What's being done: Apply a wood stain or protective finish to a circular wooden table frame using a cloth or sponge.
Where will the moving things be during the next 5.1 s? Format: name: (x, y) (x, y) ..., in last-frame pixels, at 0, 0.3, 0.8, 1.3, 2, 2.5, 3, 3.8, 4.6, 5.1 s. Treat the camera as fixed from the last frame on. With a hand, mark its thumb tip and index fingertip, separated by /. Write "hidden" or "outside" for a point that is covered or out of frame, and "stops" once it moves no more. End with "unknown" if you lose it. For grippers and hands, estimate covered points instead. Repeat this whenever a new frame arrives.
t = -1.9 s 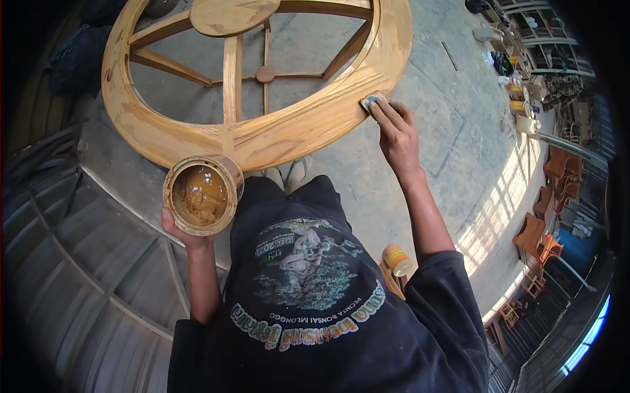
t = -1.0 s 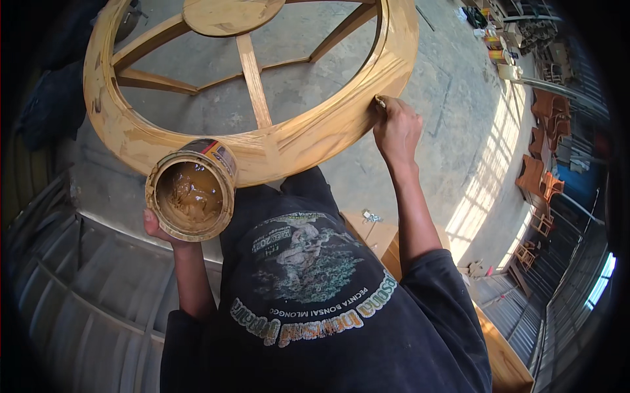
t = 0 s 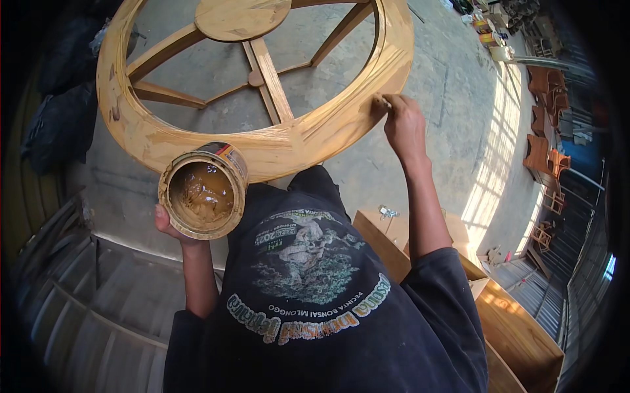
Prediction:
open tin can of brown wood filler: (204, 190) (190, 191) (187, 190) (183, 190) (194, 190) (211, 183) (183, 184) (170, 210) (166, 202) (168, 219)
small flat scraper card: (382, 101) (356, 117) (364, 108) (313, 166) (415, 52) (416, 40) (353, 90) (345, 105) (291, 142) (320, 124)
right hand: (393, 108)/(386, 97) (365, 122)/(357, 113) (368, 117)/(361, 103) (318, 169)/(313, 161) (428, 60)/(417, 47) (415, 41)/(414, 40) (367, 99)/(358, 85) (359, 116)/(344, 101) (304, 153)/(296, 136) (337, 130)/(321, 118)

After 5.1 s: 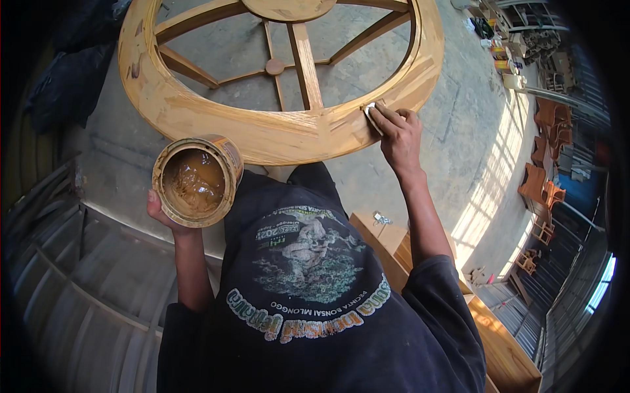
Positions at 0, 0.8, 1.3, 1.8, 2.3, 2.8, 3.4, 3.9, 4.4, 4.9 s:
open tin can of brown wood filler: (197, 181) (231, 166) (258, 155) (324, 142) (307, 158) (261, 202) (211, 250) (182, 234) (195, 217) (216, 215)
small flat scraper card: (372, 114) (336, 145) (458, 82) (451, 61) (434, 69) (411, 99) (319, 155) (266, 147) (346, 29) (319, 7)
right hand: (386, 123)/(375, 109) (350, 149)/(346, 134) (467, 94)/(466, 83) (462, 71)/(452, 60) (446, 75)/(435, 66) (416, 100)/(409, 93) (326, 162)/(332, 150) (270, 158)/(274, 144) (357, 36)/(353, 28) (330, 7)/(320, 4)

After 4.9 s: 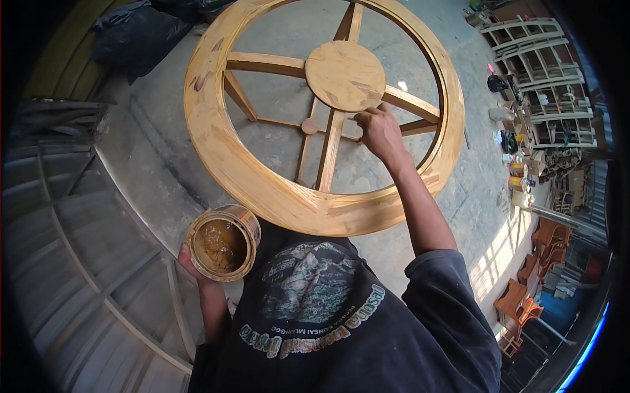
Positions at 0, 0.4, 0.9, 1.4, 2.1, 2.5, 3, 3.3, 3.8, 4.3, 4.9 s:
open tin can of brown wood filler: (223, 244) (242, 246) (222, 253) (221, 214) (225, 196) (240, 203) (278, 178) (281, 166) (277, 197) (270, 209) (241, 171)
small flat scraper card: (356, 118) (360, 115) (334, 137) (296, 181) (284, 204) (295, 197) (306, 190) (371, 167) (398, 91) (389, 81) (369, 111)
left hand: (179, 243)/(207, 210) (197, 247)/(223, 210) (177, 259)/(201, 222) (181, 229)/(188, 192) (185, 213)/(192, 173) (230, 243)/(200, 169) (242, 184)/(244, 151) (233, 166)/(252, 142) (233, 210)/(247, 174) (229, 224)/(240, 190) (190, 178)/(211, 148)
right hand: (364, 121)/(358, 116) (370, 127)/(361, 115) (333, 143)/(335, 138) (299, 187)/(303, 174) (293, 216)/(295, 199) (248, 231)/(254, 220) (317, 199)/(320, 191) (383, 171)/(371, 161) (410, 104)/(401, 92) (397, 81)/(390, 77) (378, 117)/(371, 109)

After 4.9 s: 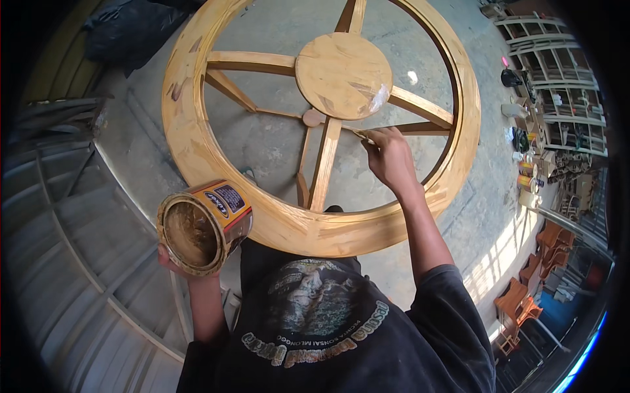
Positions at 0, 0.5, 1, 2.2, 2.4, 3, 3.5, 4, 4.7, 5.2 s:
open tin can of brown wood filler: (205, 227) (129, 130) (126, 102) (108, 93) (103, 94) (93, 92) (92, 102) (90, 105) (97, 109) (138, 141)
small flat scraper card: (362, 137) (303, 82) (303, 56) (255, 33) (250, 40) (274, 17) (234, 15) (254, 7) (250, 22) (234, 167)
left hand: (151, 247)/(171, 202) (95, 124)/(128, 100) (99, 86)/(138, 76) (85, 81)/(120, 67) (81, 84)/(114, 68) (75, 86)/(103, 66) (73, 92)/(101, 76) (71, 99)/(97, 78) (73, 102)/(108, 82) (89, 121)/(148, 96)
right hand: (373, 145)/(365, 134) (308, 94)/(306, 76) (304, 63)/(307, 51) (262, 42)/(256, 25) (262, 44)/(256, 29) (273, 18)/(278, 15) (237, 20)/(240, 9) (262, 14)/(257, 3) (251, 26)/(254, 23) (227, 172)/(239, 168)

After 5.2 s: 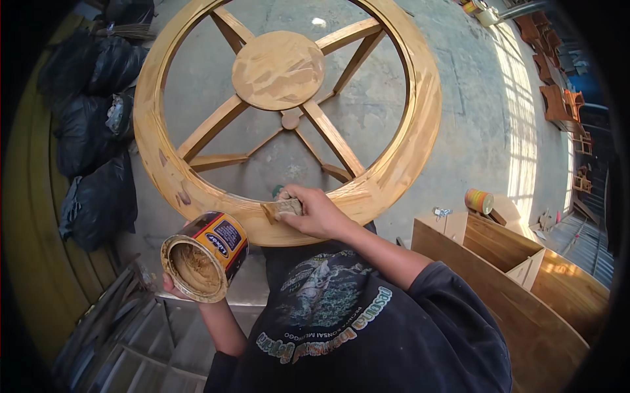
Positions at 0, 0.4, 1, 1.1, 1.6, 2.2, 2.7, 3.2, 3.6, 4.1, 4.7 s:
open tin can of brown wood filler: (205, 255) (392, 234) (500, 174) (501, 159) (484, 102) (475, 86) (454, 120) (475, 68) (484, 42) (503, 68) (502, 78)
small flat scraper card: (282, 208) (441, 188) (512, 145) (509, 135) (475, 48) (458, 43) (394, 9) (387, 3) outside (404, 15) (398, 16)
left hand: (159, 277)/(181, 225) (365, 250)/(370, 208) (499, 161)/(484, 148) (496, 146)/(485, 134) (469, 95)/(460, 83) (469, 101)/(448, 76) (458, 153)/(428, 116) (493, 93)/(464, 77) (503, 67)/(476, 50) (522, 91)/(494, 81) (521, 103)/(490, 92)
right hand: (281, 216)/(285, 206) (442, 188)/(440, 187) (516, 140)/(513, 141) (514, 131)/(510, 131) (480, 40)/(473, 41) (456, 30)/(454, 42) (404, 9)/(390, 8) (394, 1)/outside outside (404, 10)/(401, 15) (396, 12)/(395, 16)

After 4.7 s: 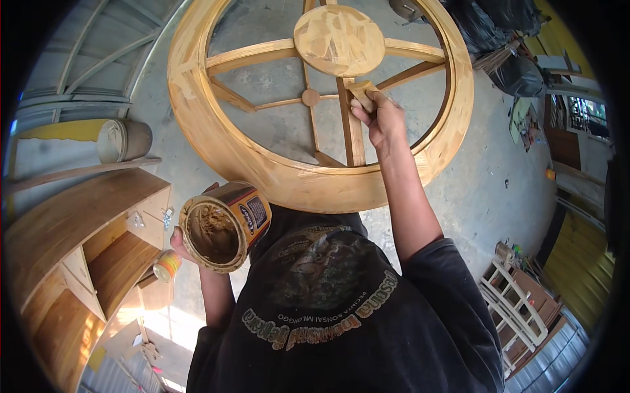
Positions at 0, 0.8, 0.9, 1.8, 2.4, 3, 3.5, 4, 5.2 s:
open tin can of brown wood filler: (224, 226) (125, 115) (124, 111) (136, 104) (160, 145) (238, 230) (248, 242) (250, 244) (264, 250)
small flat scraper card: (363, 95) (316, 51) (309, 52) (330, 54) (379, 51) (383, 59) (349, 83) (345, 62) (382, 88)
left hand: (169, 228)/(211, 185) (95, 100)/(133, 82) (94, 96)/(132, 78) (106, 81)/(152, 73) (113, 134)/(158, 107) (189, 242)/(214, 200) (201, 261)/(223, 215) (203, 261)/(220, 219) (217, 264)/(236, 218)
right hand: (369, 91)/(363, 92) (311, 50)/(317, 53) (299, 53)/(305, 55) (325, 51)/(330, 54) (387, 52)/(380, 50) (400, 70)/(384, 60) (349, 81)/(350, 77) (345, 63)/(339, 55) (382, 85)/(389, 83)

